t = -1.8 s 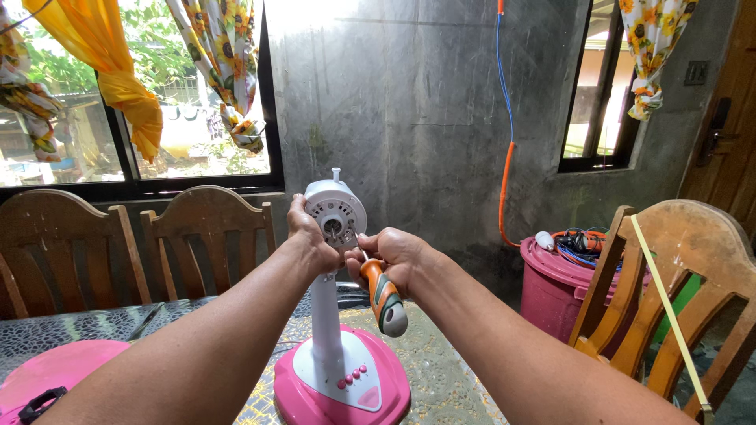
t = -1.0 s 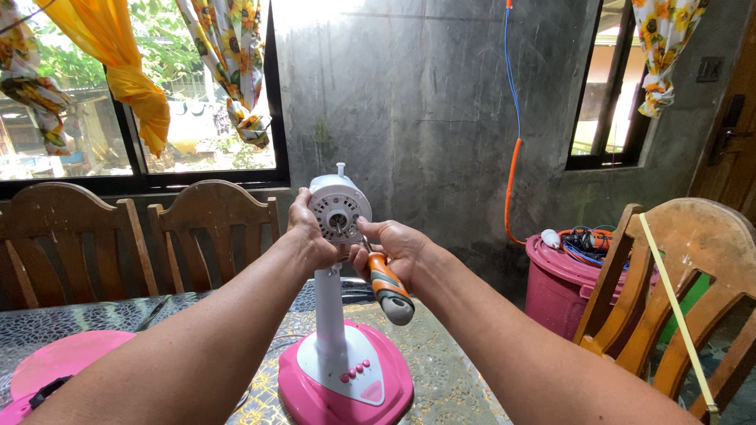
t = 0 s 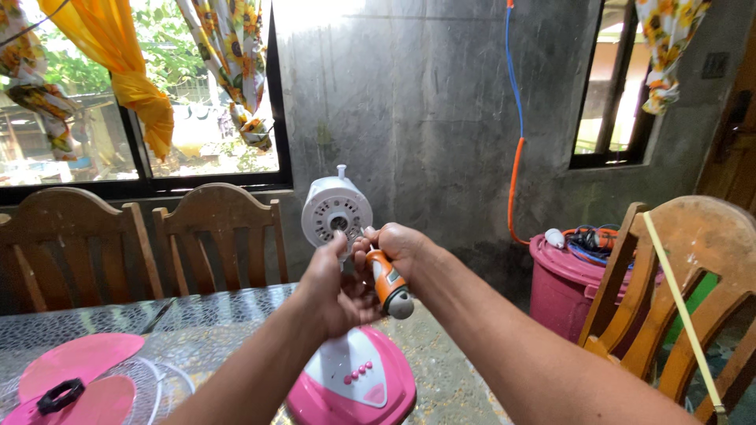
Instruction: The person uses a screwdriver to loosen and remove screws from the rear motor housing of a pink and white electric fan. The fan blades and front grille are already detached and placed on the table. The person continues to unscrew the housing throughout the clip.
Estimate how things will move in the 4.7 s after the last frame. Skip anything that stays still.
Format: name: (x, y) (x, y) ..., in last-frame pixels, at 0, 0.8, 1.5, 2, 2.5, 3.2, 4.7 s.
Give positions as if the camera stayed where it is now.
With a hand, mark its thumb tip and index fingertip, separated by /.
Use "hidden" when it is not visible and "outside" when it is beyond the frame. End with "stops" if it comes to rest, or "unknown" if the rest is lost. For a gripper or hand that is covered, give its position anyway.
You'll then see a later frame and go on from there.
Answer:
orange and black screwdriver: (385, 275) (385, 283) (385, 285) (378, 286) (371, 289) (375, 294) (380, 277)
left hand: (337, 234)/(370, 263) (389, 267)/(386, 285) (378, 267)/(396, 280) (384, 272)/(383, 287) (403, 294)/(379, 294) (392, 285)/(380, 299) (365, 271)/(389, 276)

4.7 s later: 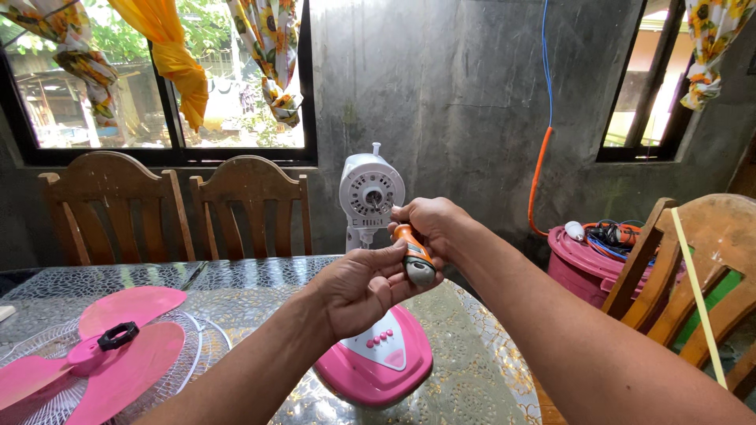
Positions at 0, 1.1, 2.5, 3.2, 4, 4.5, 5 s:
orange and black screwdriver: (411, 248) (409, 250) (408, 269) (401, 275) (427, 408) outside outside
left hand: (401, 239)/(421, 246) (418, 238)/(413, 250) (421, 263)/(414, 276) (414, 272)/(410, 290) outside outside outside
right hand: (393, 208)/(391, 223) (398, 211)/(388, 213) (401, 222)/(394, 222) (387, 237)/(392, 235) (406, 374)/(407, 352) (414, 416)/(407, 395) outside/(417, 424)

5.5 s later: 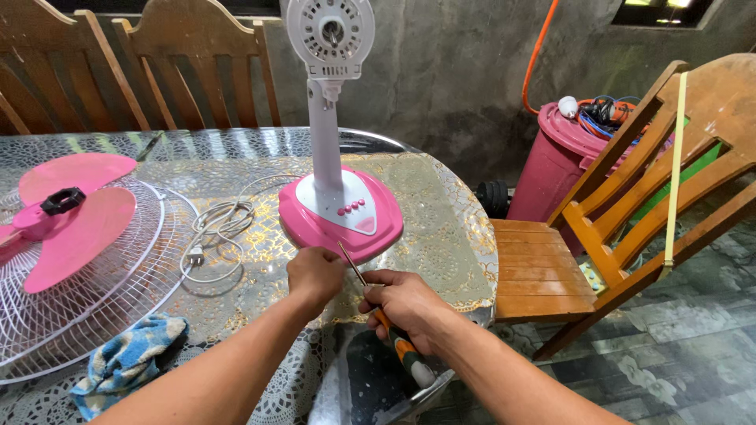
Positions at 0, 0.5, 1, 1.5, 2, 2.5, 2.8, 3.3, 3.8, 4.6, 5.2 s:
orange and black screwdriver: (387, 326) (378, 326) (369, 325) (355, 300) (344, 228) (335, 155) (332, 142) (331, 132) (323, 124) (335, 116) (329, 126)
pink and white fan body: (325, 144) (325, 144) (325, 144) (325, 144) (325, 144) (320, 151) (318, 162) (320, 159) stops
small metal screw: hidden (318, 243) (308, 242) (306, 209) (314, 129) (313, 65) (317, 64) (316, 65) hidden hidden hidden
left hand: (339, 262)/(338, 261) (316, 240)/(321, 242) (303, 235)/(310, 237) (302, 204)/(313, 206) (311, 121)/(321, 127) (306, 58)/(318, 65) (312, 54)/(326, 61) (311, 57)/(322, 66) (297, 43)/(308, 53) (297, 49)/(304, 45) (296, 48)/(297, 49)
right hand: (367, 293)/(359, 279) (353, 295)/(343, 279) (343, 294)/(330, 279) (334, 269)/(327, 251) (327, 178)/(319, 166) (322, 92)/(309, 95) (320, 82)/(309, 87) (325, 76)/(308, 84) (318, 64)/(307, 78) (324, 63)/(316, 75) (315, 64)/(308, 81)

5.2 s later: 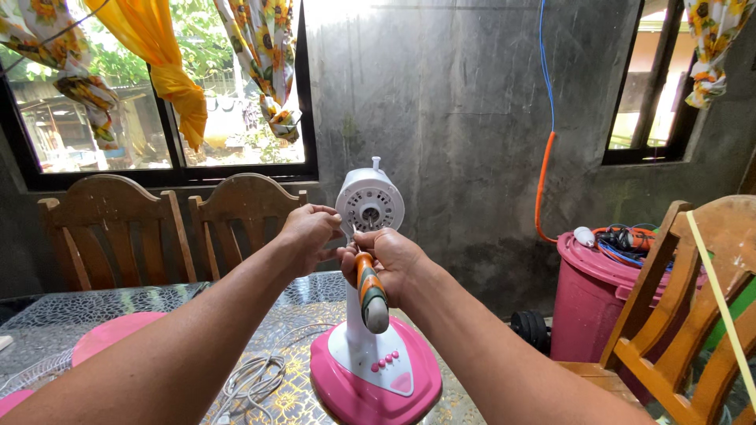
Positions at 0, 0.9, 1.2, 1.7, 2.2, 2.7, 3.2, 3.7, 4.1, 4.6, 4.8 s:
orange and black screwdriver: (369, 283) (370, 285) (370, 283) (371, 286) (375, 277) (374, 283) (362, 291) (364, 301) (361, 297) (368, 294) (368, 289)
left hand: (338, 216)/(338, 215) (340, 216)/(339, 215) (340, 217)/(345, 217) (349, 216)/(345, 222) (347, 214)/(346, 221) (347, 215)/(347, 225) (346, 217)/(345, 227) (336, 192)/(323, 205) (361, 164)/(359, 213) stops

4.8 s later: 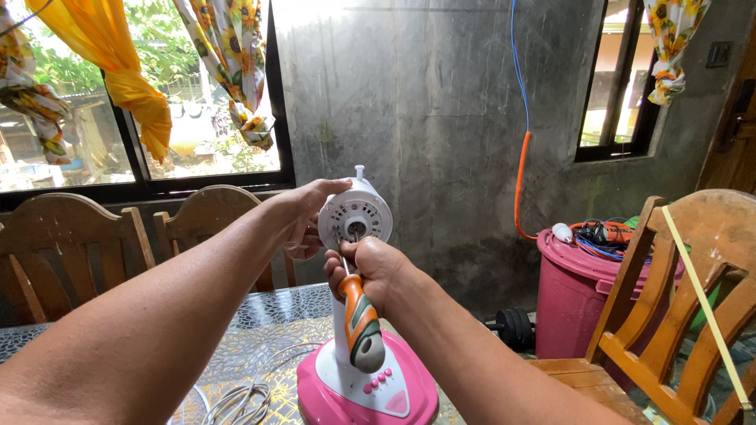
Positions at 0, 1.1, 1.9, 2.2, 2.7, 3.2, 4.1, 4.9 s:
orange and black screwdriver: (357, 311) (363, 326) (362, 324) (359, 319) (342, 296) (329, 278) (347, 276) (341, 298)
pink and white fan body: (339, 316) (344, 319) (349, 319) (348, 314) (343, 297) (356, 289) (341, 291) (335, 300)
left hand: (348, 180)/(342, 227) (347, 183)/(346, 231) (362, 175)/(352, 223) (355, 172)/(344, 217) (333, 162)/(326, 206) (324, 164)/(317, 195) (334, 160)/(327, 206) (338, 171)/(327, 215)
right hand: (343, 246)/(334, 253) (343, 248)/(339, 261) (342, 243)/(338, 255) (343, 242)/(340, 254) (325, 225)/(322, 237) (310, 217)/(305, 226) (319, 216)/(317, 226) (318, 230)/(316, 238)

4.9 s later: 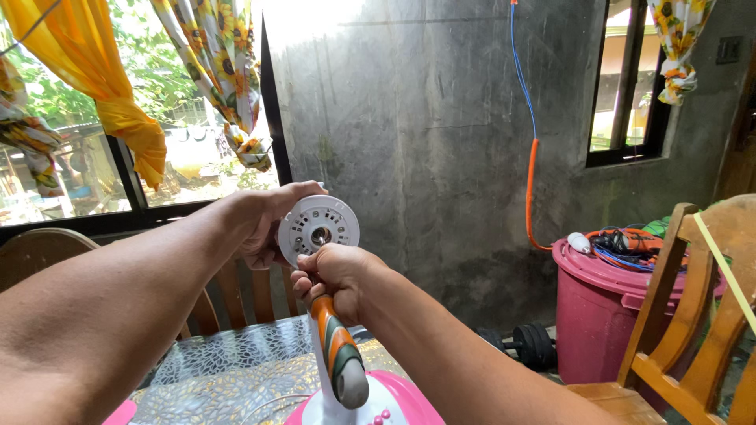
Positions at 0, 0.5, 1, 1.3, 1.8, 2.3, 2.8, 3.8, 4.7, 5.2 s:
orange and black screwdriver: (332, 333) (343, 372) (340, 399) (340, 418) (351, 357) (377, 323) (375, 318) (376, 322) (362, 383) (364, 379)
pink and white fan body: (319, 342) (326, 361) (324, 367) (325, 375) (325, 365) (330, 359) (330, 350) (331, 355) stops
left hand: (324, 193)/(314, 241) (342, 204)/(345, 251) (329, 194)/(338, 257) (274, 261)/(298, 286) (282, 230)/(293, 257) (320, 191)/(340, 248) (335, 202)/(351, 246) (332, 199)/(354, 258) (334, 205)/(351, 267) (337, 206)/(353, 262)
right hand: (304, 259)/(302, 267) (319, 285)/(315, 296) (317, 300)/(315, 314) (314, 307)/(307, 324) (327, 259)/(322, 278) (345, 250)/(342, 263) (343, 254)/(336, 252) (339, 255)/(342, 260) (321, 297)/(326, 303) (325, 295)/(328, 303)

